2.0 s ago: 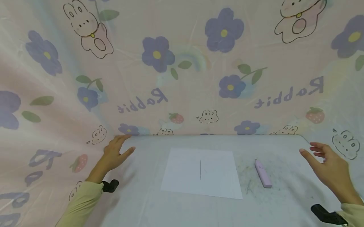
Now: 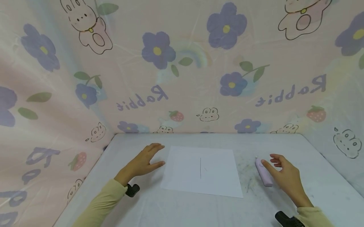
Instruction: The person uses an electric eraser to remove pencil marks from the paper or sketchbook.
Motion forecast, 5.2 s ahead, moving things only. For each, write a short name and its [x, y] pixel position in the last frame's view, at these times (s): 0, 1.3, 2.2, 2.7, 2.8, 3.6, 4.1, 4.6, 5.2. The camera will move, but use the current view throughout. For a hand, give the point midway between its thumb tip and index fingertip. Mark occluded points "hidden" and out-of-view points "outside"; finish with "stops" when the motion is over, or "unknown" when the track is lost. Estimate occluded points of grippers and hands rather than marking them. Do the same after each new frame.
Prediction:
lilac electric eraser: [264, 173] [264, 173] [263, 172] [263, 171] [263, 171] [263, 171] [263, 169] [264, 166] [264, 165]
left hand: [166, 156] [181, 165] [184, 171] [183, 173] [183, 173] [185, 174] [186, 174] [187, 175] [187, 178]
right hand: [270, 160] [266, 167] [264, 169] [266, 170] [266, 170] [267, 171] [267, 171] [268, 168] [267, 167]

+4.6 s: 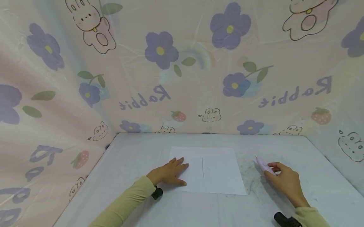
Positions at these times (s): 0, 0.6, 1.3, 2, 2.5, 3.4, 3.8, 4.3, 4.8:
lilac electric eraser: [267, 168] [266, 167] [263, 166] [258, 163] [247, 163] [236, 161] [232, 163] [225, 167] [223, 170]
right hand: [270, 170] [269, 169] [265, 168] [258, 164] [249, 161] [239, 159] [233, 161] [226, 165] [224, 167]

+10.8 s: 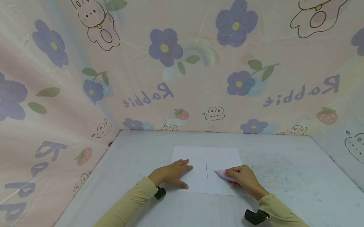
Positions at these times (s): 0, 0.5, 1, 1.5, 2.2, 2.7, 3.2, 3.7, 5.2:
lilac electric eraser: [226, 176] [226, 174] [226, 175] [226, 175] [225, 175] [224, 173] [223, 172] [225, 172] [220, 159]
right hand: [227, 174] [226, 172] [227, 173] [227, 174] [226, 172] [224, 171] [223, 170] [225, 170] [220, 157]

